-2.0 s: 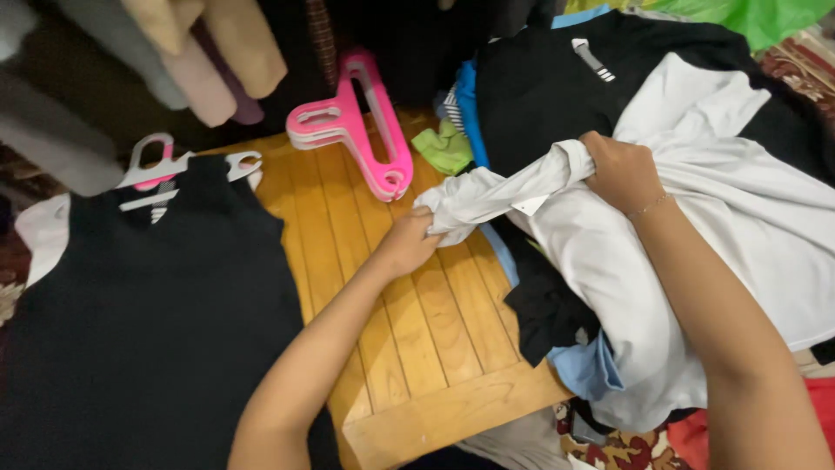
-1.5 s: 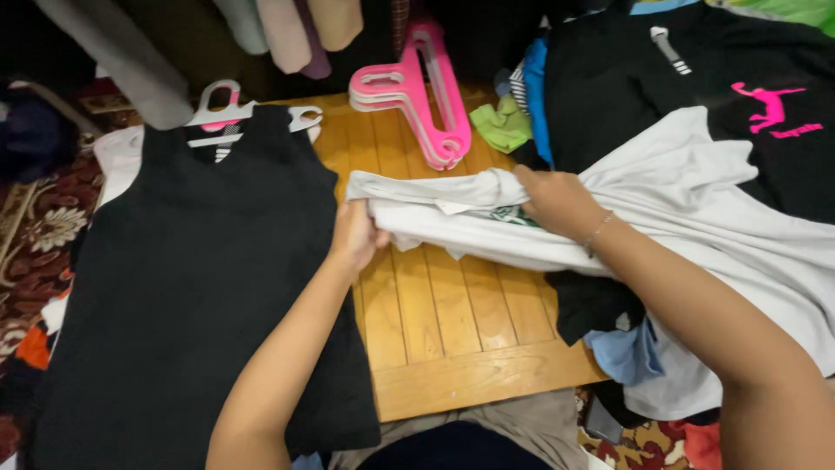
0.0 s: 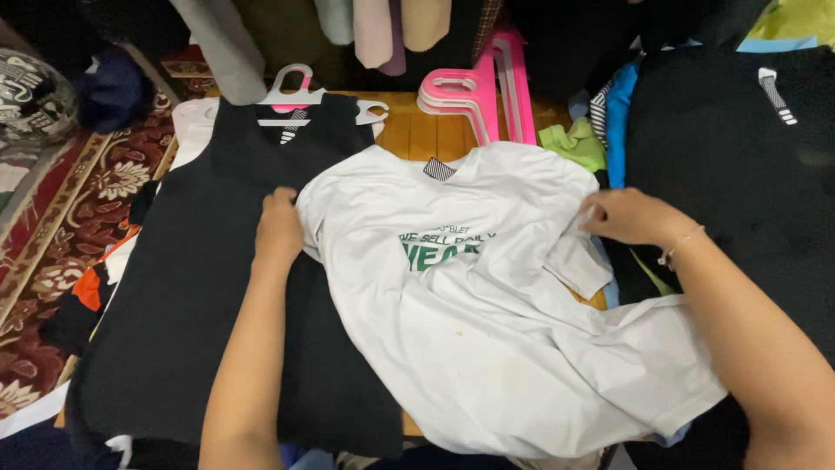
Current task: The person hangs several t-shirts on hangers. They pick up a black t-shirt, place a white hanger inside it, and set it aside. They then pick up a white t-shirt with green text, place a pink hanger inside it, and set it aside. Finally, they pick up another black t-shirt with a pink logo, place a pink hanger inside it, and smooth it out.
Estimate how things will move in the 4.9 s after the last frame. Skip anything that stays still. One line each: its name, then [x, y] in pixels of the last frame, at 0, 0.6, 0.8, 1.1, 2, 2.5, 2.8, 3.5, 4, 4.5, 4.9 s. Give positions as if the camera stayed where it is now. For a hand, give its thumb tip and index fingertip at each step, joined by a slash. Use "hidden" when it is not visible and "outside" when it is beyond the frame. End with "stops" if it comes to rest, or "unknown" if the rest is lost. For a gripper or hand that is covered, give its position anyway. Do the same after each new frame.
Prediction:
white t-shirt with green text: [476, 300] [484, 291] [482, 295] [481, 297] [472, 293] [475, 291] [484, 275] [478, 238] [447, 316] stops
left hand: [293, 211]/[291, 197] [280, 202]/[289, 201] [312, 222]/[307, 208] [310, 227]/[314, 227] [309, 262]/[296, 279] [293, 227]/[287, 211] [279, 197]/[222, 155] [244, 219]/[253, 219] [270, 287]/[283, 275] [420, 198]/[423, 195] [418, 203]/[425, 195]
right hand: [583, 226]/[582, 215] [671, 139]/[673, 136] [603, 193]/[599, 198] [548, 241]/[573, 241] [564, 216]/[568, 236] [597, 185]/[608, 177] [639, 148]/[636, 132] [684, 221]/[673, 213] [618, 350]/[609, 350] [510, 160]/[519, 140] [475, 198]/[477, 176]

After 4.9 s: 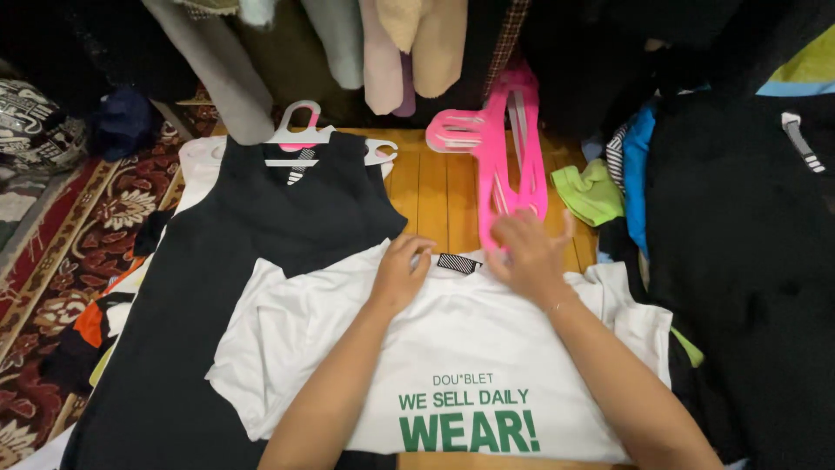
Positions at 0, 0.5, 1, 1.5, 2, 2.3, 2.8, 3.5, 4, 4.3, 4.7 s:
pink hanger: [496, 146] [472, 181] [494, 219] [504, 239] [586, 198] [572, 208] [543, 213] [478, 239] [444, 263] [447, 255] [428, 235]
left hand: [429, 251]/[435, 243] [444, 262]/[431, 220] [393, 262]/[411, 242] [394, 246]/[415, 246] [391, 245]/[377, 238] [375, 246]/[393, 248] [375, 248]/[397, 235] [395, 244]/[408, 229] [416, 254]/[426, 221] [402, 270]/[396, 256] [390, 254]/[379, 245]
right hand: [488, 248]/[491, 226] [429, 325]/[431, 290] [506, 256]/[533, 192] [526, 306]/[521, 216] [588, 260]/[603, 182] [580, 265]/[590, 190] [557, 274]/[562, 197] [487, 292]/[491, 226] [447, 317]/[456, 253] [444, 306]/[456, 253] [444, 305]/[444, 292]

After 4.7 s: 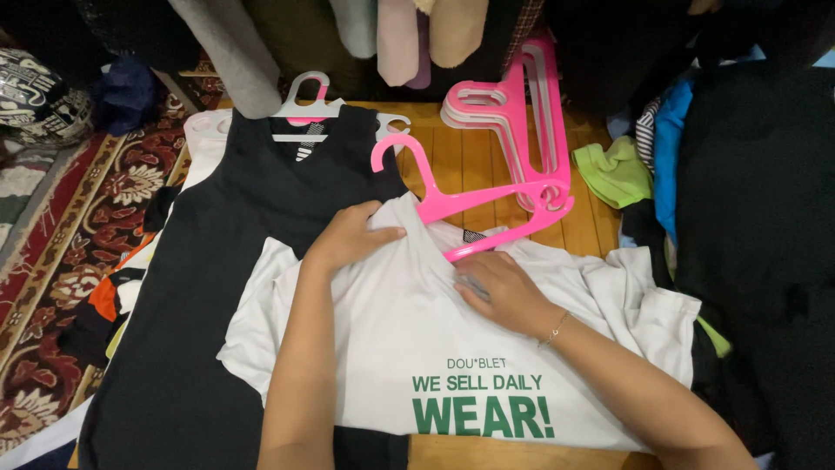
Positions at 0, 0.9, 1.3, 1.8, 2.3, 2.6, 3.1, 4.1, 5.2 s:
white t-shirt with green text: [472, 355] [475, 353] [478, 343] [476, 349] [476, 346] [478, 347] [477, 347] [478, 349] [396, 316]
pink hanger: [440, 213] [437, 216] [431, 223] [461, 245] [493, 233] [489, 225] [487, 226] [474, 228] [368, 196]
left hand: [401, 232]/[389, 223] [392, 236]/[383, 227] [385, 249]/[380, 238] [419, 255]/[413, 251] [387, 232]/[382, 242] [403, 239]/[391, 233] [400, 235]/[392, 235] [396, 232]/[393, 225] [184, 223]/[229, 213]
right hand: [456, 286]/[457, 273] [535, 264]/[540, 255] [570, 249]/[572, 245] [522, 268]/[529, 241] [518, 245]/[522, 223] [513, 236]/[512, 207] [534, 242]/[535, 222] [529, 286]/[520, 218] [435, 254]/[428, 186]

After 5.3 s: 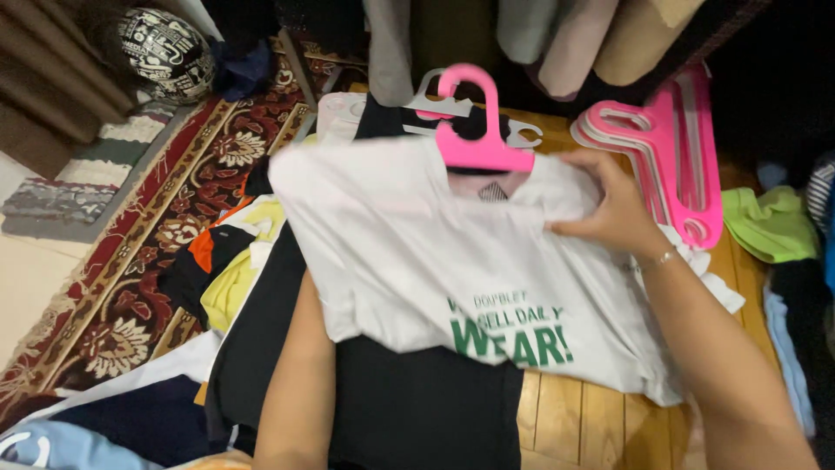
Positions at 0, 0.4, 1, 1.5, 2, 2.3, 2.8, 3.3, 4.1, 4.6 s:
white t-shirt with green text: [496, 287] [476, 240] [458, 216] [456, 203] [453, 205] [450, 204] [451, 213] [453, 208] [436, 244] [423, 263]
pink hanger: [492, 157] [453, 144] [455, 87] [449, 109] [448, 108] [443, 94] [441, 110] stops
left hand: [326, 198]/[354, 195] [323, 193]/[338, 190] [318, 198]/[323, 193] [338, 200]/[314, 182] [278, 201]/[233, 182] [309, 212]/[307, 200] [392, 228]/[372, 187] [400, 225]/[410, 213] [245, 300]/[229, 283] [190, 273]/[196, 274]
right hand: [551, 229]/[568, 155] [484, 191]/[494, 146] [488, 139]/[505, 95] [479, 163]/[494, 127] [479, 158]/[489, 123] [473, 151]/[486, 120] [469, 154]/[476, 134] [522, 298]/[521, 228] [556, 312]/[551, 294] [592, 298]/[589, 301]

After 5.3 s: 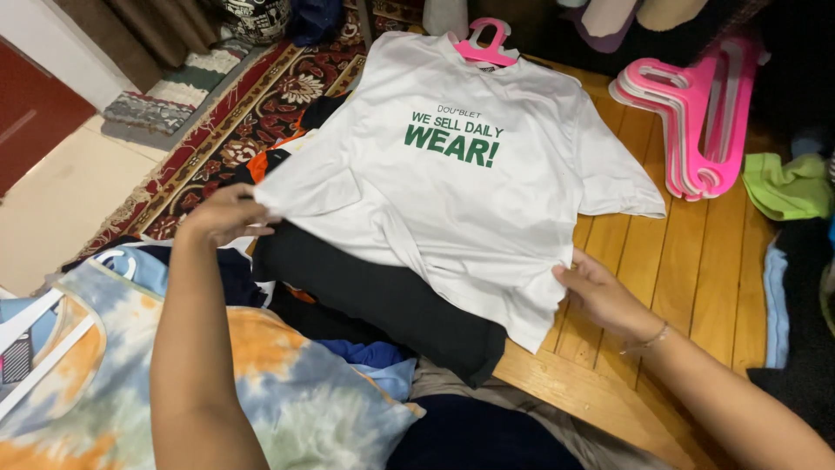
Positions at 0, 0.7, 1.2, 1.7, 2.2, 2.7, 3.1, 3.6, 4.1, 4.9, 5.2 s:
white t-shirt with green text: [441, 189] [436, 198] [434, 211] [435, 217] [422, 231] [430, 188] stops
black t-shirt with pink logo: [812, 326] [812, 326] [812, 326] [812, 326] [812, 326] [812, 326] [812, 326] [812, 326] [812, 326] outside outside
left hand: [270, 213]/[267, 197] [270, 218]/[254, 223] [229, 243]/[221, 213] [270, 245]/[251, 261] [197, 268]/[189, 250] [373, 201]/[376, 185] [559, 209]/[558, 173] [787, 293]/[820, 272] outside outside outside
right hand: [551, 265]/[536, 243] [518, 361]/[520, 338] [540, 338]/[522, 339] [521, 372]/[518, 381] [533, 377]/[535, 392] [563, 315]/[545, 316] [688, 272]/[673, 265] outside outside outside outside

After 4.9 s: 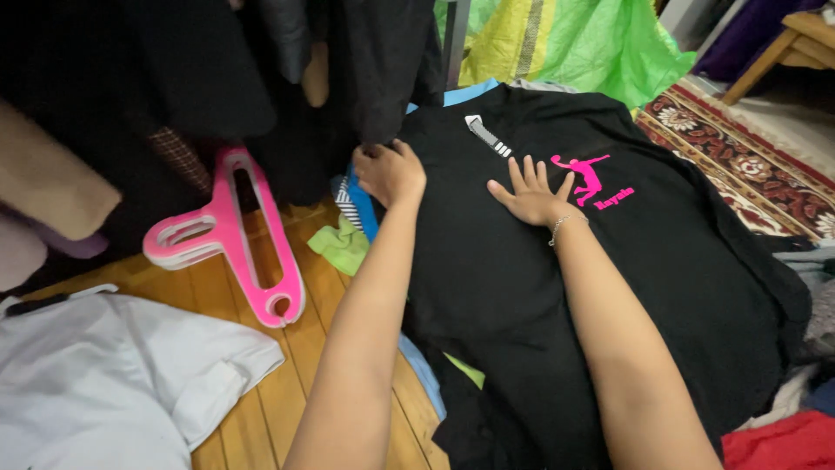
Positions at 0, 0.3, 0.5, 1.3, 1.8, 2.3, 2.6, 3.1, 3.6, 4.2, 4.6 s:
black t-shirt with pink logo: [600, 268] [592, 262] [595, 269] [619, 406] outside outside outside outside outside outside outside
left hand: [394, 144]/[370, 146] [386, 140]/[374, 143] [441, 147]/[439, 143] [466, 263]/[437, 223] [409, 342]/[408, 319] [321, 401]/[334, 374] [243, 440]/[254, 406] outside/[96, 458] outside outside/[4, 463] outside
right hand: [490, 181]/[512, 162] [489, 180]/[513, 161] [489, 176]/[512, 158] [571, 178]/[557, 159] [559, 219]/[549, 212] [513, 292]/[503, 272] [446, 329]/[429, 304] [332, 393]/[339, 363] [267, 402]/[284, 377] [351, 291]/[357, 273] [437, 343]/[432, 312]

